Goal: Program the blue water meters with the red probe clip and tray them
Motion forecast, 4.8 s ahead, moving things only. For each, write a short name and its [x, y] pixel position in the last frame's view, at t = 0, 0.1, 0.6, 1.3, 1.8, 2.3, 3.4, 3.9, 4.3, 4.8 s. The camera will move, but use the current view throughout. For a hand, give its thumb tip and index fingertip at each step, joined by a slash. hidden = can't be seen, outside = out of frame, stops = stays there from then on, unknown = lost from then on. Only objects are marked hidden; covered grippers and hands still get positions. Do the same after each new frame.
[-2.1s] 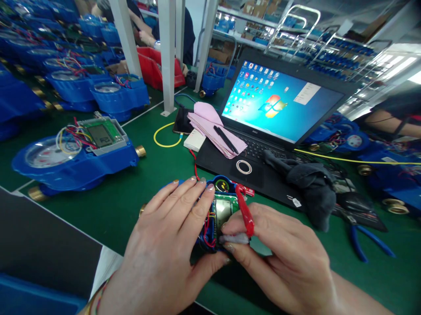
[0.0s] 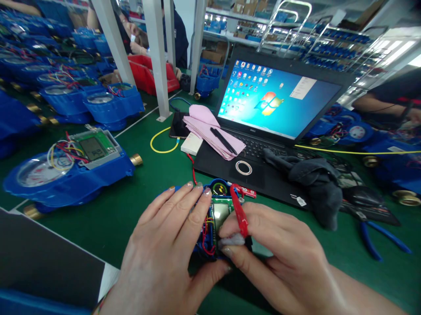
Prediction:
red probe clip with grey tip: [243, 229] [242, 228] [241, 227] [244, 228] [243, 228] [244, 232] hidden [258, 213] [327, 275] [304, 270]
left hand: [223, 254]/[213, 199] [223, 254]/[213, 199] [221, 252]/[212, 198] [223, 255]/[214, 199] [225, 255]/[213, 199] [223, 254]/[213, 199] [201, 235]/[205, 195] [230, 256]/[221, 240] unknown

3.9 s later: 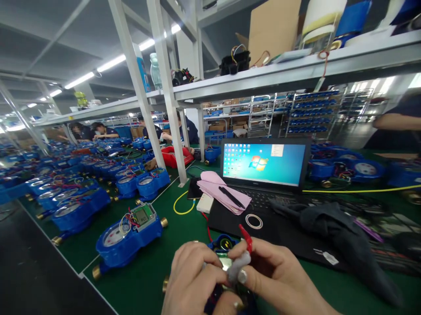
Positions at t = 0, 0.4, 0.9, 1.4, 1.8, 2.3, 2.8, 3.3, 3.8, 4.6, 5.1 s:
red probe clip with grey tip: [246, 254] [259, 274] [261, 282] [256, 285] [255, 265] [243, 271] [243, 273] [241, 272] [241, 274] [243, 284] [247, 292]
right hand: [235, 277]/[229, 267] [254, 291]/[242, 294] [258, 293]/[245, 299] [249, 295]/[238, 288] [243, 288]/[238, 279] [232, 288]/[227, 287] [231, 287]/[228, 289] [231, 287]/[227, 289] [232, 289]/[226, 290] [229, 294]/[226, 301] [235, 302]/[228, 306]

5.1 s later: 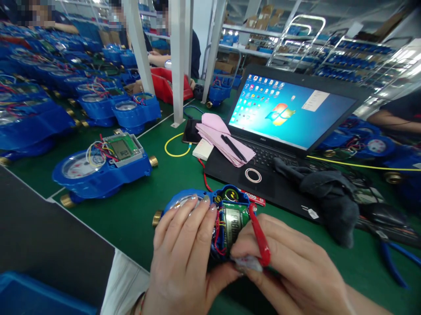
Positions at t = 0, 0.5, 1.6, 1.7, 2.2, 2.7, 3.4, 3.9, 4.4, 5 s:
red probe clip with grey tip: [262, 253] [264, 243] [260, 232] [264, 228] [273, 221] [273, 219] [272, 216] [272, 221] [274, 240] [274, 241]
left hand: [242, 262]/[217, 213] [235, 252]/[216, 211] [240, 251]/[212, 212] [242, 258]/[209, 219] [189, 224]/[196, 229] [199, 225]/[205, 218] [244, 255]/[225, 228] [239, 259]/[224, 206] [236, 255]/[221, 208] [236, 257]/[220, 208]
right hand: [242, 258]/[235, 263] [241, 257]/[237, 248] [242, 244]/[240, 245] [245, 246]/[242, 244] [253, 237]/[251, 237] [256, 235]/[250, 229] [255, 230]/[250, 225] [250, 237]/[248, 228] [244, 248]/[243, 246] [245, 255]/[243, 247]

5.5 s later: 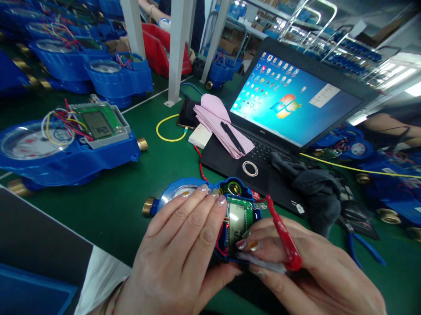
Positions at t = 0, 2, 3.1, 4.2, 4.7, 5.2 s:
red probe clip with grey tip: [289, 254] [264, 260] [264, 227] [260, 232] [262, 227] [266, 222]
left hand: [239, 259]/[226, 208] [231, 254]/[224, 209] [239, 251]/[227, 206] stops
right hand: [247, 261]/[247, 257] [245, 254]/[238, 260] [245, 238]/[248, 247] [244, 244]/[243, 250] [249, 242]/[248, 251] [251, 239]/[250, 247]

